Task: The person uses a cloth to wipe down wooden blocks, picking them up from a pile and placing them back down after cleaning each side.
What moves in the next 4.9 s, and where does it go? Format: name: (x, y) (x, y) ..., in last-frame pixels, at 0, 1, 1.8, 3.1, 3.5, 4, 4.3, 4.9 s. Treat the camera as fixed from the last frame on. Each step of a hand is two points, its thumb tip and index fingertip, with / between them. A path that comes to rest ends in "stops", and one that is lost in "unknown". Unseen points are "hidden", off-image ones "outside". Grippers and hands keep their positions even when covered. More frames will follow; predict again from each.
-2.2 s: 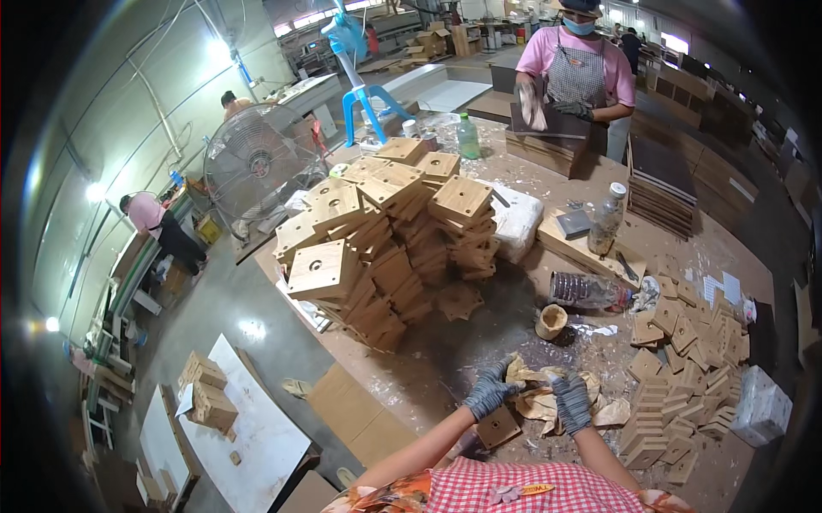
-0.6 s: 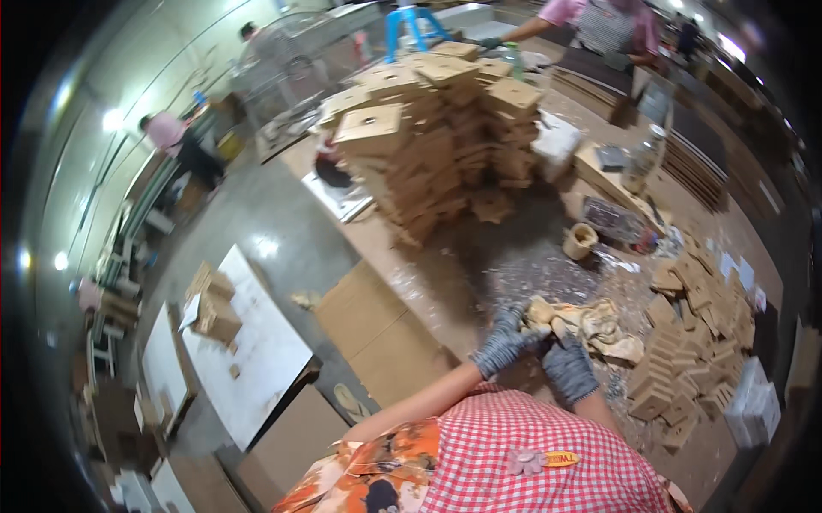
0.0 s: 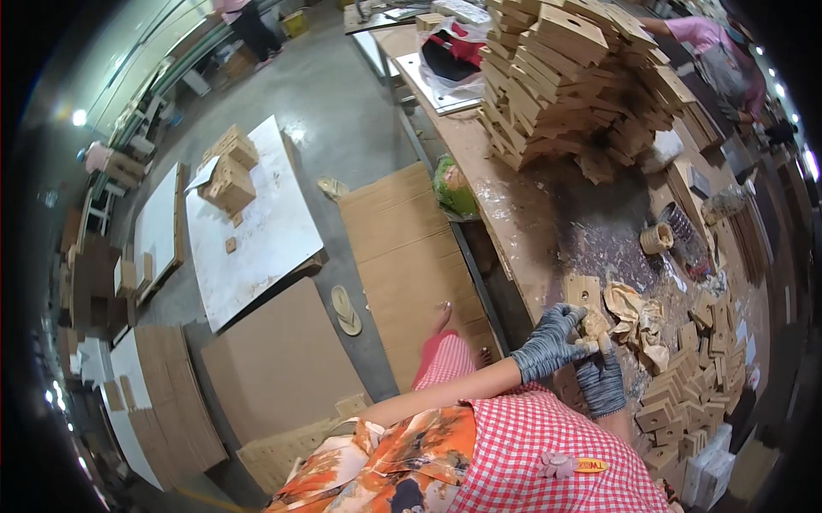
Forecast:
square wooden block with holes: (582, 294) (583, 301) (582, 308) (616, 324) (646, 310) (659, 312) (658, 312) (665, 323)
small stained beige rag: (593, 328) (579, 388) (584, 426) (626, 358) (645, 363) (662, 354) (676, 354) (664, 363)
left hand: (591, 351)/(580, 309) (559, 316)/(578, 274) (556, 313)/(594, 276) (615, 319)/(616, 291) (639, 306)/(639, 286) (657, 301)/(654, 288) (661, 301)/(654, 287) (656, 319)/(646, 318)
right hand: (603, 336)/(588, 324) (589, 405)/(580, 378) (591, 443)/(589, 419) (629, 370)/(627, 350) (620, 379)/(665, 364) (637, 366)/(679, 359) (653, 366)/(693, 360) (640, 367)/(685, 363)

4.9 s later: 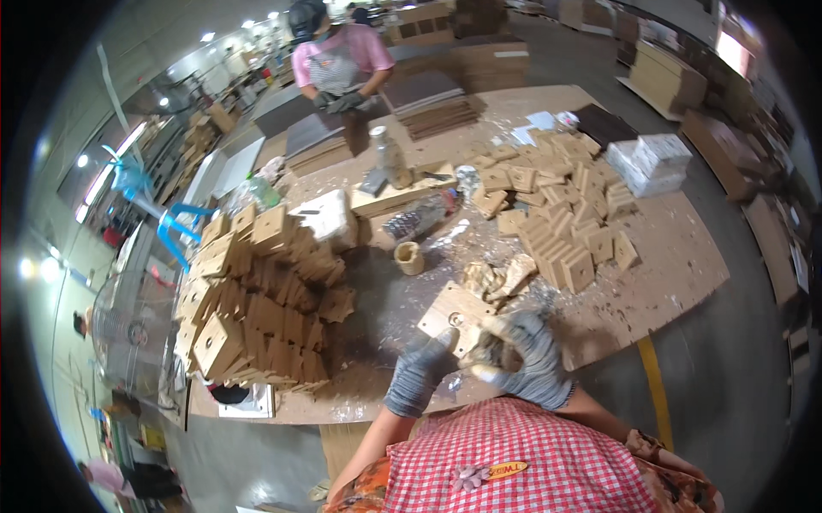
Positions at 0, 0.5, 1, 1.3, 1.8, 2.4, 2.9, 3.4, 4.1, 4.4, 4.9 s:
square wooden block with holes: (456, 318) (481, 339) (511, 358) (513, 344) (520, 326) (544, 338) (563, 347) (524, 344) (487, 345) (487, 342) (461, 338)
small stained beige rag: (480, 346) (501, 380) (546, 392) (526, 389) (577, 334) (618, 354) (616, 337) (598, 336) (569, 335) (518, 326) (485, 315)
left hand: (448, 333)/(453, 328) (470, 350)/(471, 343) (505, 366)/(505, 354) (499, 355)/(493, 360) (505, 339)/(507, 333) (580, 363)/(588, 333) (546, 358)/(549, 329) (513, 353)/(516, 334) (473, 352)/(481, 328) (475, 357)/(473, 335) (466, 357)/(462, 335)
right hand: (479, 369)/(486, 322) (492, 398)/(511, 366) (529, 402)/(565, 376) (514, 404)/(538, 377) (562, 347)/(588, 313) (604, 371)/(636, 338) (599, 351)/(622, 325) (565, 457)/(561, 462) (592, 355)/(577, 324) (519, 350)/(525, 309) (484, 338)/(489, 300)

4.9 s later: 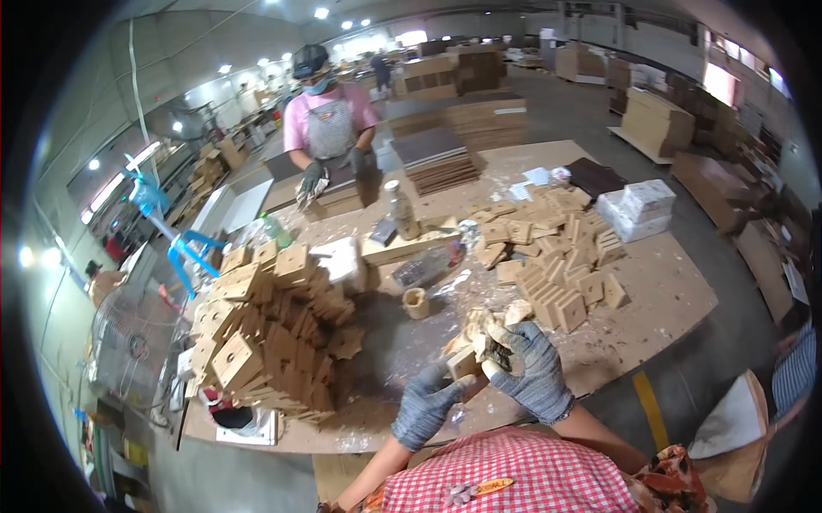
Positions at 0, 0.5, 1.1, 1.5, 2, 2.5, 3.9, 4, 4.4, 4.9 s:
square wooden block with holes: (465, 367) (476, 350) (453, 376) (455, 372) (470, 386) (464, 369) (419, 396) (420, 397) (424, 409) (444, 413)
small stained beige rag: (487, 344) (509, 337) (493, 357) (493, 387) (508, 348) (496, 356) (459, 397) (472, 395) (564, 392) (576, 413)
left hand: (470, 382)/(466, 365) (470, 366)/(467, 347) (440, 374)/(447, 363) (446, 373)/(450, 362) (459, 388)/(460, 375) (464, 382)/(458, 367) (404, 398)/(406, 385) (403, 398)/(406, 386) (412, 405)/(413, 396) (434, 409)/(439, 403)
right hand: (486, 363)/(490, 331) (506, 360)/(518, 332) (489, 381)/(499, 345) (500, 400)/(506, 370) (506, 364)/(518, 334) (491, 372)/(505, 345) (453, 416)/(474, 379) (459, 413)/(481, 374) (549, 410)/(574, 385) (562, 428)/(588, 407)

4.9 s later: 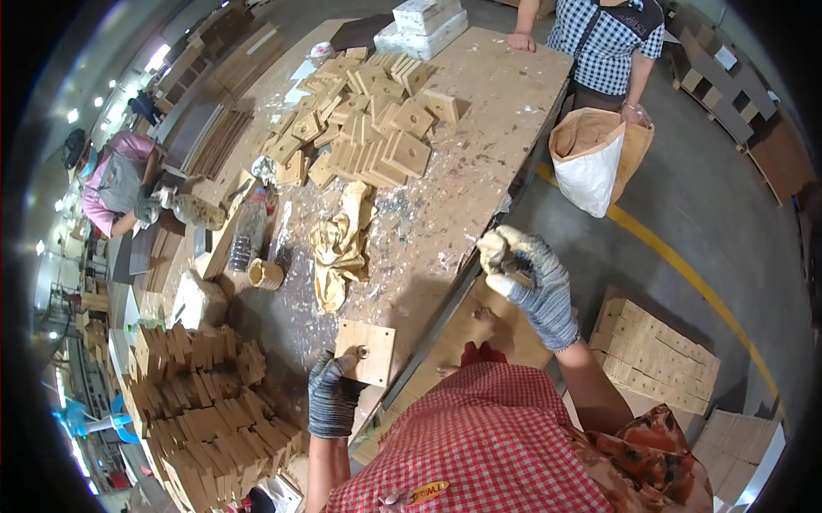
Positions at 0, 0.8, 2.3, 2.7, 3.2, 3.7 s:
square wooden block with holes: (363, 353) (351, 280) (331, 274) (338, 288) (366, 284) (345, 283)
small stained beige rag: (495, 251) (392, 254) (377, 225) (337, 274) (376, 229) (389, 244)
left hand: (348, 359)/(352, 346) (342, 300)/(346, 274) (321, 291)/(321, 270) (362, 295)/(342, 273) (371, 300)/(350, 282) (347, 297)/(328, 279)
right hand: (492, 278)/(504, 235) (413, 283)/(395, 227) (391, 247)/(378, 204) (352, 294)/(326, 249) (382, 251)/(371, 211) (397, 265)/(388, 223)

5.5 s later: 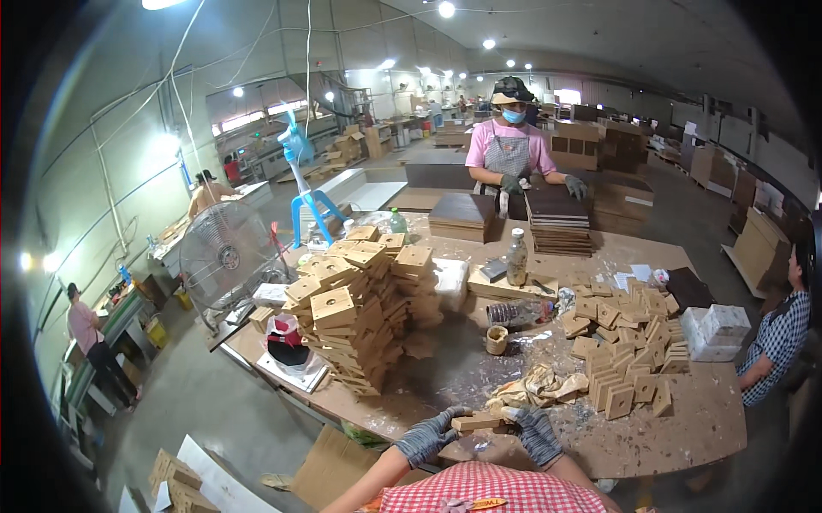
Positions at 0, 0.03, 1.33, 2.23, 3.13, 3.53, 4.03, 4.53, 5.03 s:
square wooden block with holes: (478, 422) (477, 423) (478, 416) (456, 416) (487, 389) (504, 385) (500, 387) (503, 384) (489, 377)
small stained beige rag: (507, 417) (507, 418) (510, 389) (509, 412) (501, 388) (531, 373) (507, 368) (538, 365) (527, 378)
left hand: (466, 433)/(468, 413) (465, 435)/(466, 416) (476, 415)/(478, 410) (453, 421)/(454, 417) (490, 390)/(494, 379) (501, 386)/(500, 381) (508, 384)/(503, 373) (502, 383)/(500, 379) (481, 374)/(483, 372)
right hand: (512, 408)/(505, 402) (511, 409)/(504, 403) (505, 401)/(510, 382) (506, 415)/(509, 403) (510, 389)/(498, 379) (529, 377)/(521, 364) (512, 380)/(510, 355) (535, 365)/(536, 346) (527, 390)/(526, 370)

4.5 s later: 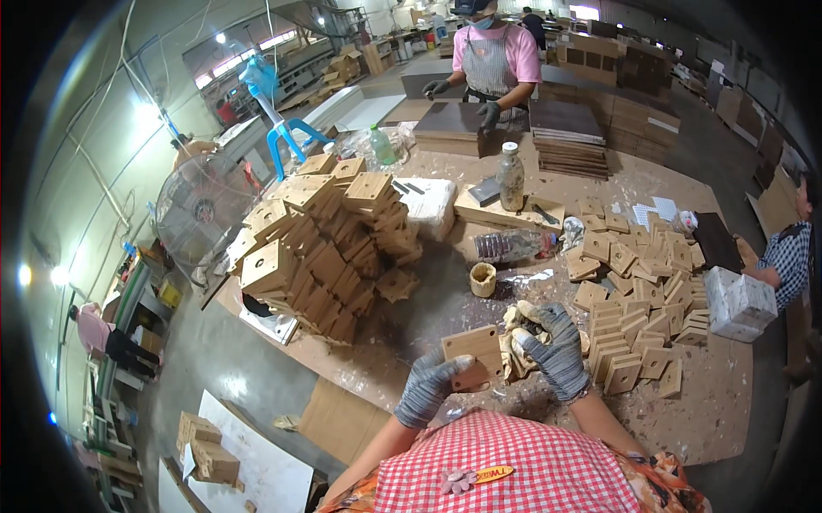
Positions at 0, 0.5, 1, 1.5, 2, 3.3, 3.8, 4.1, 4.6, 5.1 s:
square wooden block with holes: (473, 358) (459, 343) (463, 337) (456, 341) (453, 345) (475, 358) (482, 352) (470, 350) (437, 364) (456, 361)
small stained beige rag: (520, 336) (504, 351) (474, 374) (517, 334) (490, 345) (519, 338) (531, 330) (517, 342) (531, 313) (499, 280)
left hand: (467, 359)/(472, 347) (446, 341)/(455, 334) (440, 335)/(452, 334) (436, 334)/(450, 332) (437, 337)/(454, 343) (456, 359)/(466, 349) (464, 364)/(471, 348) (454, 357)/(463, 341) (435, 366)/(430, 355) (454, 366)/(456, 360)
right hand: (517, 335)/(520, 310) (502, 367)/(504, 341) (476, 382)/(470, 359) (531, 332)/(519, 322) (497, 360)/(497, 333) (525, 337)/(519, 314) (544, 336)/(541, 313) (527, 346)/(523, 325) (525, 326)/(526, 311) (502, 278)/(503, 276)

